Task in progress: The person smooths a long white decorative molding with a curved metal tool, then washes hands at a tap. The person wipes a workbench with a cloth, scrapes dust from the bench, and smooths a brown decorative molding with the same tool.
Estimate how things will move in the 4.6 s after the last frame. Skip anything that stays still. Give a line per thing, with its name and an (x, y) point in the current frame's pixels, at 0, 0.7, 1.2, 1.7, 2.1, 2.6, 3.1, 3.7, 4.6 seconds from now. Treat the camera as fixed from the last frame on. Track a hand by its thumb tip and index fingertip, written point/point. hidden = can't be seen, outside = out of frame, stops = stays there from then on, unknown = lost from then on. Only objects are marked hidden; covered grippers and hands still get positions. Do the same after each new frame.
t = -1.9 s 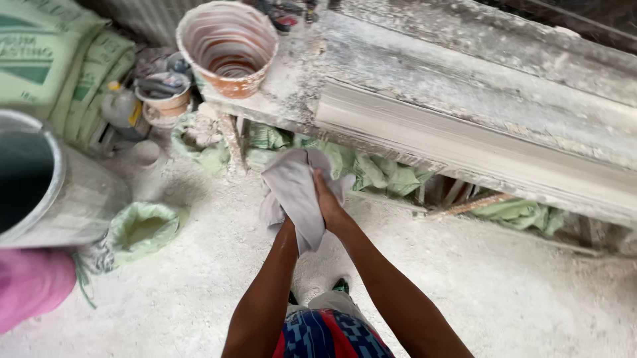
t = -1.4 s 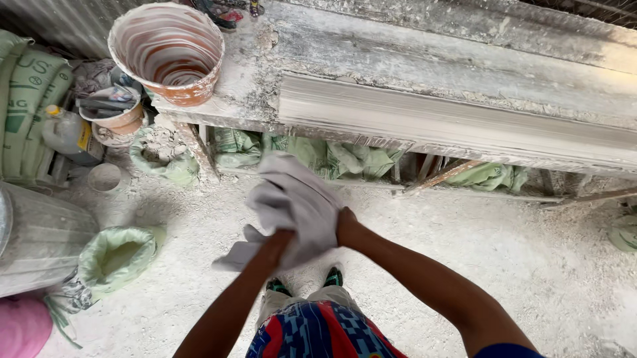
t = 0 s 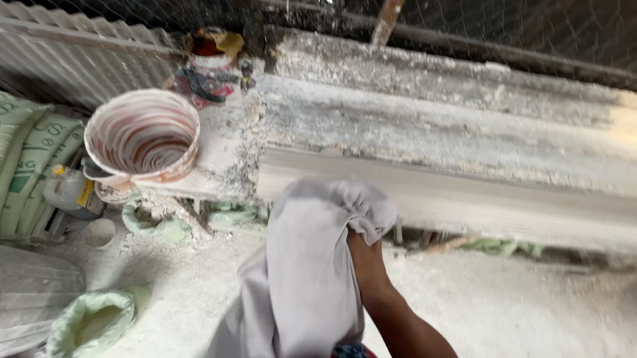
light grey cloth: (309, 261) (296, 60) outside outside stops
long brown molding with grey plaster-stained back: (453, 82) (453, 82) (453, 82) (453, 82) (441, 94) (455, 122) (455, 167) (442, 152) (406, 145)
metal scraper with purple and yellow handle: (246, 76) (246, 76) (246, 76) (246, 76) (246, 76) (246, 76) (246, 76) (246, 76) (255, 64)
left hand: (305, 276)/(312, 256) (320, 97)/(306, 75) unknown
right hand: (339, 224)/(337, 205) (331, 68)/(299, 34) (405, 94)/(398, 91) (394, 147)/(387, 150) (396, 153)/(390, 154) (451, 142)/(445, 148) (452, 163)/(449, 177) (432, 157)/(445, 148) (471, 126)/(470, 138)

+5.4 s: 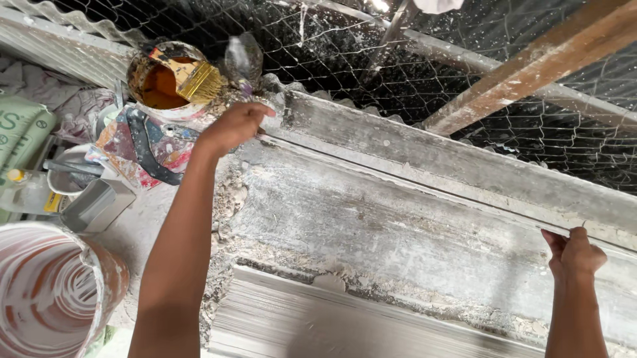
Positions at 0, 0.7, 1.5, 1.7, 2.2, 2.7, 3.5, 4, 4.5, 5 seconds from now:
long brown molding with grey plaster-stained back: (448, 194) (488, 156) (517, 168) stops
metal scraper with purple and yellow handle: (241, 78) (310, 58) (208, 237) (185, 276) (229, 215) (255, 163) (412, 281) (438, 305) (507, 327) outside
left hand: (270, 112)/(274, 115) (299, 104)/(296, 96) (209, 264)/(201, 235) (182, 317)/(185, 287) (223, 240)/(231, 219) (252, 177)/(255, 167) (381, 274)/(394, 274) (397, 294)/(418, 291) (472, 316)/(484, 311) (609, 354)/(609, 347)
right hand: (576, 227)/(573, 233) (582, 178)/(571, 190) (398, 231)/(403, 211) (393, 240)/(395, 223) (398, 244)/(395, 230) (419, 265)/(416, 251) outside outside outside outside

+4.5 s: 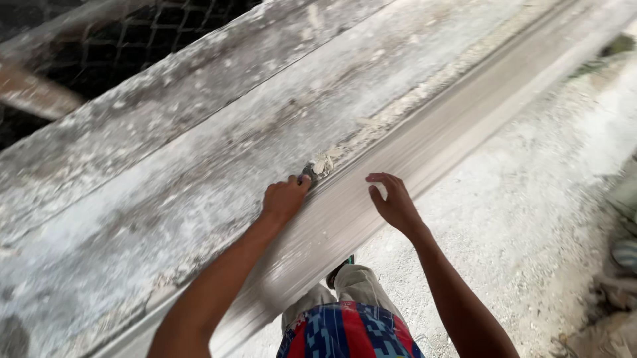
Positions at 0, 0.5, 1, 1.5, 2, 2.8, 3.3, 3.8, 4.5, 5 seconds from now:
metal scraper with purple and yellow handle: (307, 176) (401, 110) (454, 54) (521, 19) (533, 10) outside outside (517, 1) outside outside
left hand: (298, 190)/(304, 177) (392, 114)/(392, 109) (433, 71)/(437, 61) (504, 36)/(505, 27) (511, 34)/(514, 25) outside outside (508, 13)/(501, 24) outside outside
right hand: (372, 188)/(369, 180) (438, 146)/(435, 139) (510, 87)/(509, 80) (544, 43)/(543, 37) (565, 6)/outside outside outside outside outside outside

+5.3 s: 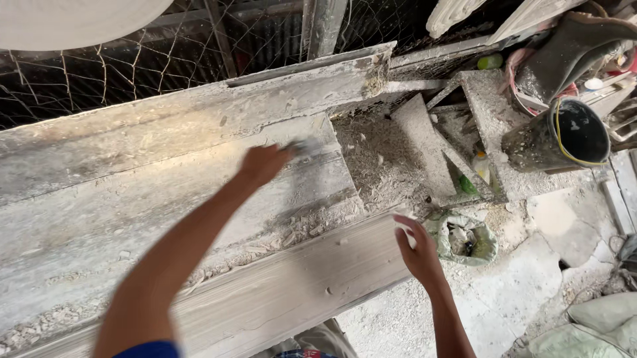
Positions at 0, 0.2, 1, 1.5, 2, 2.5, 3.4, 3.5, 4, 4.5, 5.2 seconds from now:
long brown molding with grey plaster-stained back: (194, 119) (194, 119) (194, 119) (194, 119) (194, 119) (194, 119) outside outside outside outside outside
metal scraper with purple and yellow handle: (291, 149) (308, 153) outside outside outside outside outside outside outside outside outside
left hand: (290, 157)/(285, 160) (303, 158)/(304, 160) outside outside outside outside outside outside outside outside outside
right hand: (396, 229)/(394, 218) (399, 229)/(394, 218) (23, 320)/(23, 309) outside outside outside outside outside outside outside outside

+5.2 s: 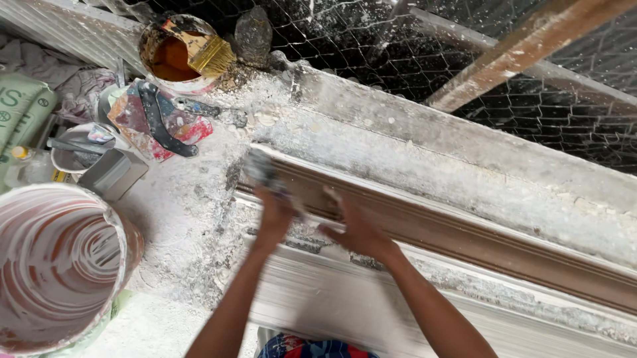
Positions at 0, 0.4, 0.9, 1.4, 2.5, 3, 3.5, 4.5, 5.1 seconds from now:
long brown molding with grey plaster-stained back: (438, 231) (429, 233) (410, 230) (425, 231) (439, 257) (459, 256) (517, 263) (621, 313) (589, 305)
metal scraper with purple and yellow handle: (271, 181) (349, 177) (298, 158) (264, 156) (378, 186) (447, 202) (508, 220) outside outside
left hand: (288, 202)/(265, 174) (336, 181)/(335, 172) (291, 164)/(291, 163) (279, 160)/(269, 154) (375, 188)/(377, 186) (450, 210)/(448, 208) (512, 226)/(513, 220) outside outside
right hand: (326, 227)/(331, 193) (361, 187)/(350, 171) (317, 169)/(305, 156) (280, 198)/(284, 165) (451, 259)/(512, 262) (441, 256)/(498, 265) (595, 298)/(635, 301) outside outside

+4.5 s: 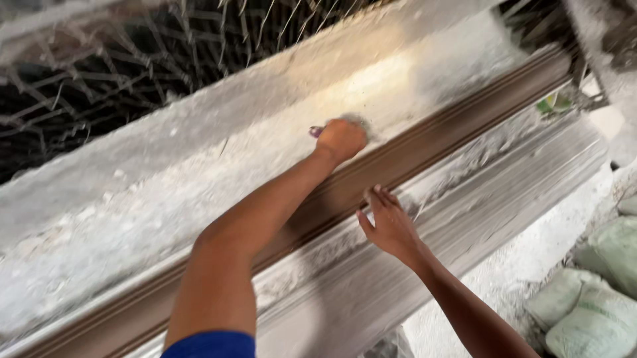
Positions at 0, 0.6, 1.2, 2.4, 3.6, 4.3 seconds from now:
long brown molding with grey plaster-stained back: (328, 199) (358, 180) (382, 160) (343, 166) (372, 146) (380, 144)
metal scraper with purple and yellow handle: (336, 129) (379, 115) (429, 100) (436, 154) (492, 121) (496, 115)
left hand: (345, 140)/(342, 141) (385, 123)/(381, 122) (430, 104)/(433, 95) (443, 163)/(432, 153) (498, 129)/(495, 127) (506, 122)/(502, 118)
right hand: (364, 210)/(373, 188) (512, 100)/(549, 71) (507, 102)/(517, 95) (498, 87)/(506, 81) (538, 85)/(511, 78) (534, 82)/(506, 79)

